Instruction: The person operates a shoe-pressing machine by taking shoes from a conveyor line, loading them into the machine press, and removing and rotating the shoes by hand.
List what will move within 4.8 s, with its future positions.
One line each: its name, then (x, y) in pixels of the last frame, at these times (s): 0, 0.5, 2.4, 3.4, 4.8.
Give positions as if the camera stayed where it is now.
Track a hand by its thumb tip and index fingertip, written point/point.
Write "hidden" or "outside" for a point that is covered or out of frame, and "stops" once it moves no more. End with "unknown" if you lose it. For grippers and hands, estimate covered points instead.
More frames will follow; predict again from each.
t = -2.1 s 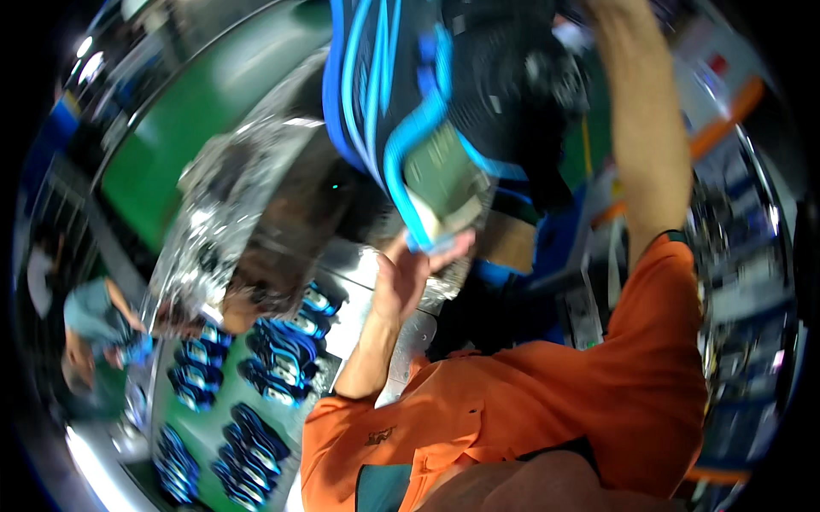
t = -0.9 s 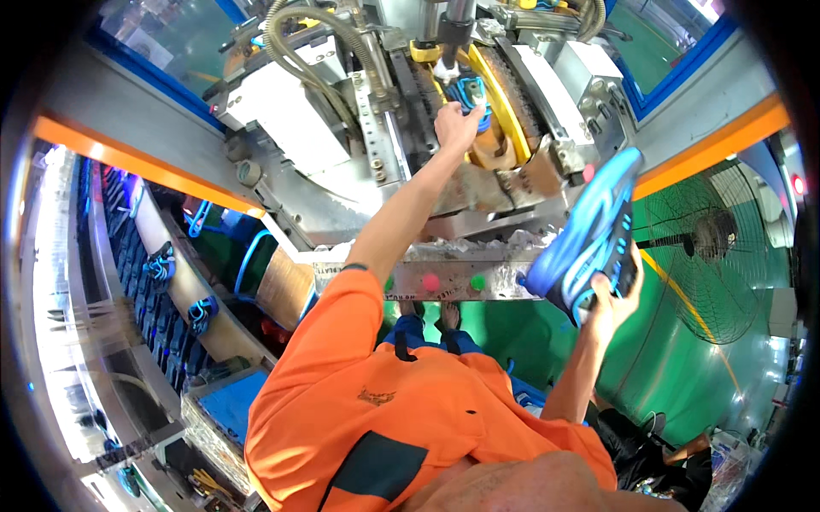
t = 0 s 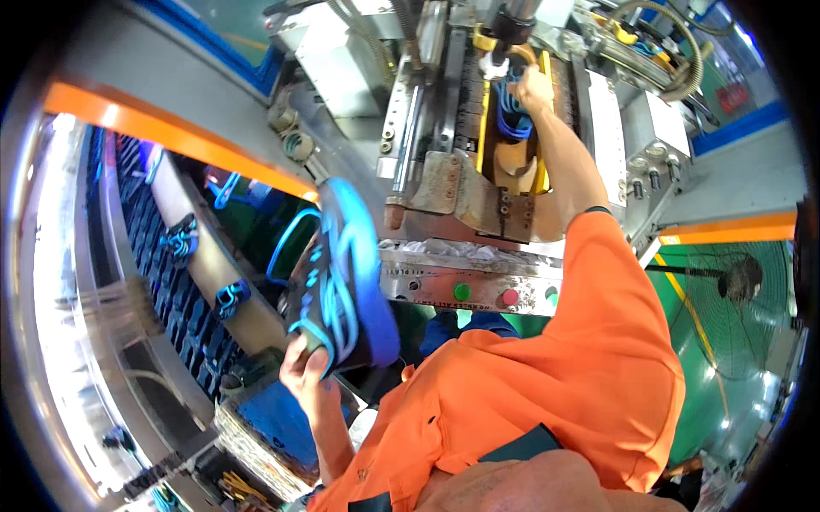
black and blue sneaker: (340, 282) (360, 422) hidden hidden hidden
black and blue sneaker: hidden hidden hidden (583, 246) (504, 100)
black and blue sneaker: hidden hidden hidden (635, 175) (327, 358)
left hand: (322, 351)/(317, 333) (378, 436)/(376, 428) outside/(318, 509) (547, 261)/(528, 227) (344, 408)/(335, 399)
right hand: (509, 86)/(533, 76) (428, 268)/(421, 264) unknown

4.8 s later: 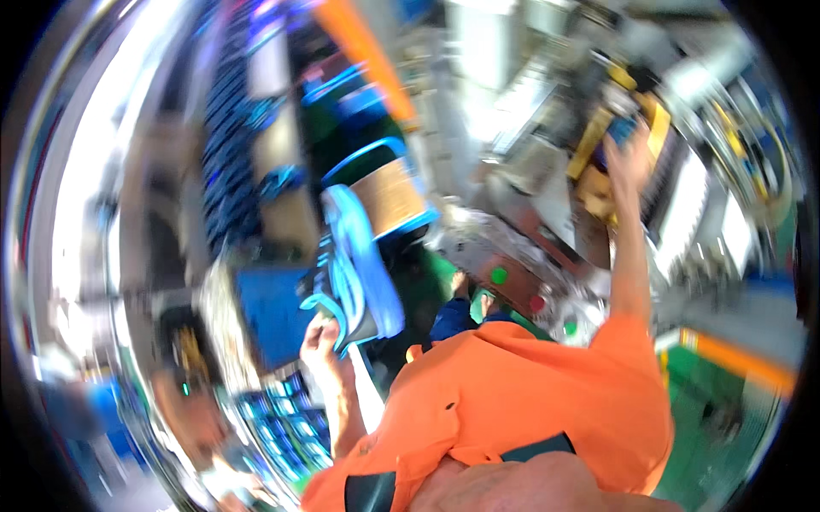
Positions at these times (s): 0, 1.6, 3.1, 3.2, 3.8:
black and blue sneaker: (352, 269) (250, 417) hidden hidden hidden
black and blue sneaker: hidden (141, 406) (627, 297) (641, 303) (708, 289)
black and blue sneaker: hidden hidden (704, 285) (704, 285) (638, 185)
left hand: (336, 331)/(331, 319) (270, 399)/(272, 405) (590, 285)/(595, 254) (603, 276)/(608, 250) (623, 173)/(615, 171)
right hand: (607, 143)/(628, 130) (142, 427)/(133, 408) (614, 331)/(646, 312) (627, 336)/(657, 319) (710, 307)/(727, 310)

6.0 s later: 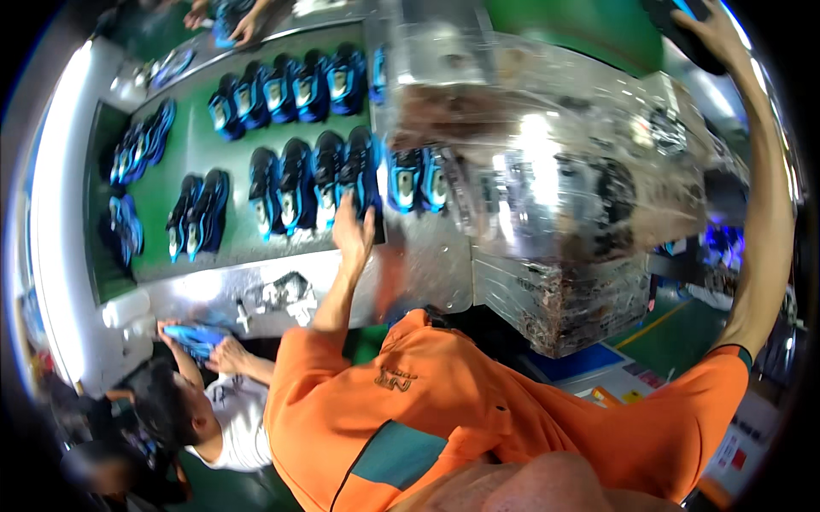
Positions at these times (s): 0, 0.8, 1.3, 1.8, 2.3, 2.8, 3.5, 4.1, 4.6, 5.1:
black and blue sneaker: (360, 173) hidden hidden hidden hidden hidden (383, 179) stops
black and blue sneaker: (685, 28) (603, 468) outside outside outside (515, 484) hidden hidden hidden hidden
black and blue sneaker: hidden hidden outside outside outside (576, 464) (505, 419) (406, 110) (388, 73) (389, 89)
black and blue sneaker: hidden hidden hidden hidden hidden hidden (767, 175) (684, 13) (728, 77) (759, 150)
left hand: (370, 214)/(350, 200) (614, 453)/(598, 474) outside/(518, 506) (492, 511)/(502, 503) (534, 490)/(534, 485) (567, 442)/(574, 429) (472, 397)/(468, 389) (390, 113)/(379, 112) (394, 108)/(377, 98) (510, 310)/(513, 314)
right hand: (682, 21)/outside (631, 469)/(649, 478) outside outside outside (525, 486)/(518, 498) (562, 434)/(568, 433) unknown

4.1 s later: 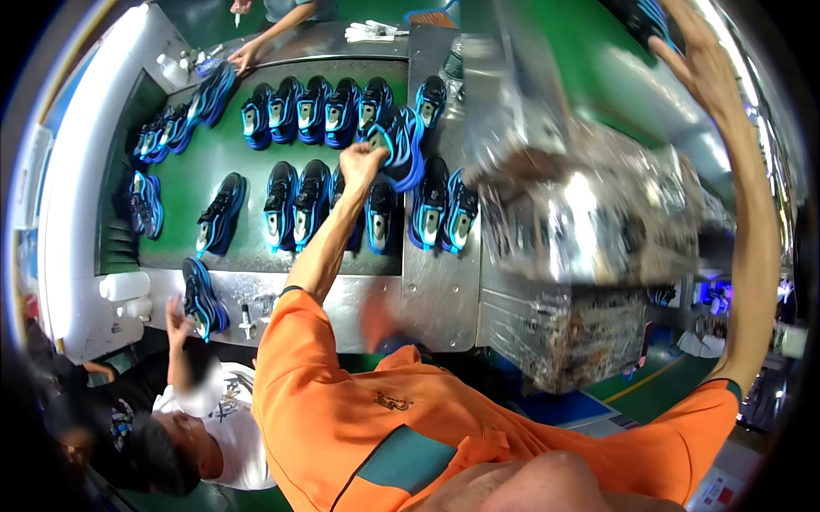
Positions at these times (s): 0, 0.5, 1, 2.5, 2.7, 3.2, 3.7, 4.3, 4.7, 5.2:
black and blue sneaker: (400, 146) (385, 113) (385, 128) (385, 128) (385, 128) (385, 128) (385, 128) (385, 128) hidden hidden
black and blue sneaker: (643, 22) (689, 73) (727, 136) outside outside outside outside hidden hidden hidden
black and blue sneaker: hidden hidden hidden outside outside (562, 481) (500, 435) (393, 243) (403, 225) (405, 230)
left hand: (385, 150)/(375, 149) (390, 147)/(374, 137) (498, 333)/(502, 338) outside outside (566, 486)/(568, 479) (490, 442)/(487, 432) (384, 260)/(373, 256) (396, 240)/(378, 226) outside

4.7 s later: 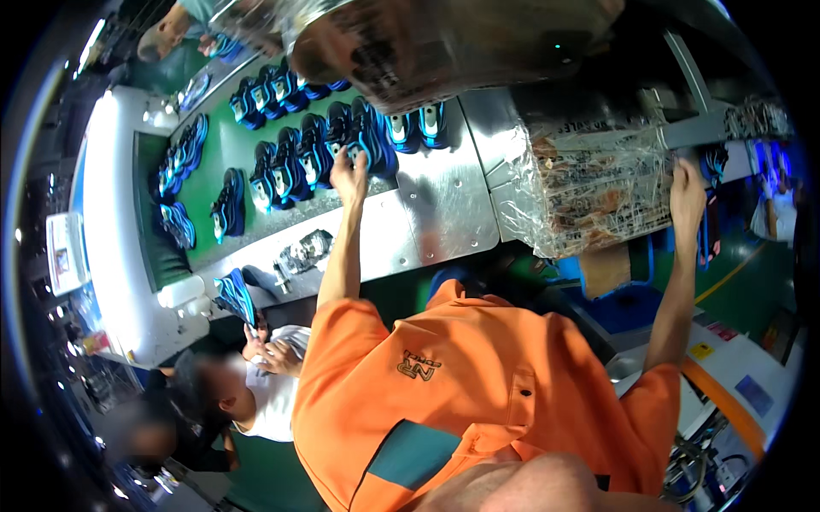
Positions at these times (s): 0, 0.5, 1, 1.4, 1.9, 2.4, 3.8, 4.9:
right hand: (682, 167)/(681, 163) (661, 142)/(661, 138) (652, 141)/(658, 129) (651, 143)/(653, 140) (649, 144)/(653, 139) (650, 143)/(657, 138) (648, 145)/(654, 138) (653, 149)/(663, 138)

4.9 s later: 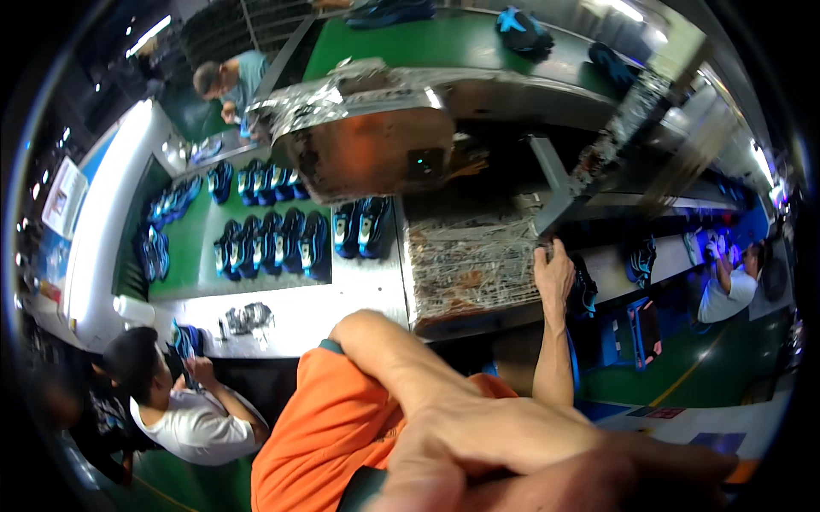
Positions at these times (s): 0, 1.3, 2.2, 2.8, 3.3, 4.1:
black and blue sneaker: (388, 13) (363, 11) outside outside outside outside
black and blue sneaker: hidden hidden outside outside outside (459, 479)
right hand: (542, 249)/(555, 240) (433, 7)/outside outside outside outside (488, 487)/(493, 484)

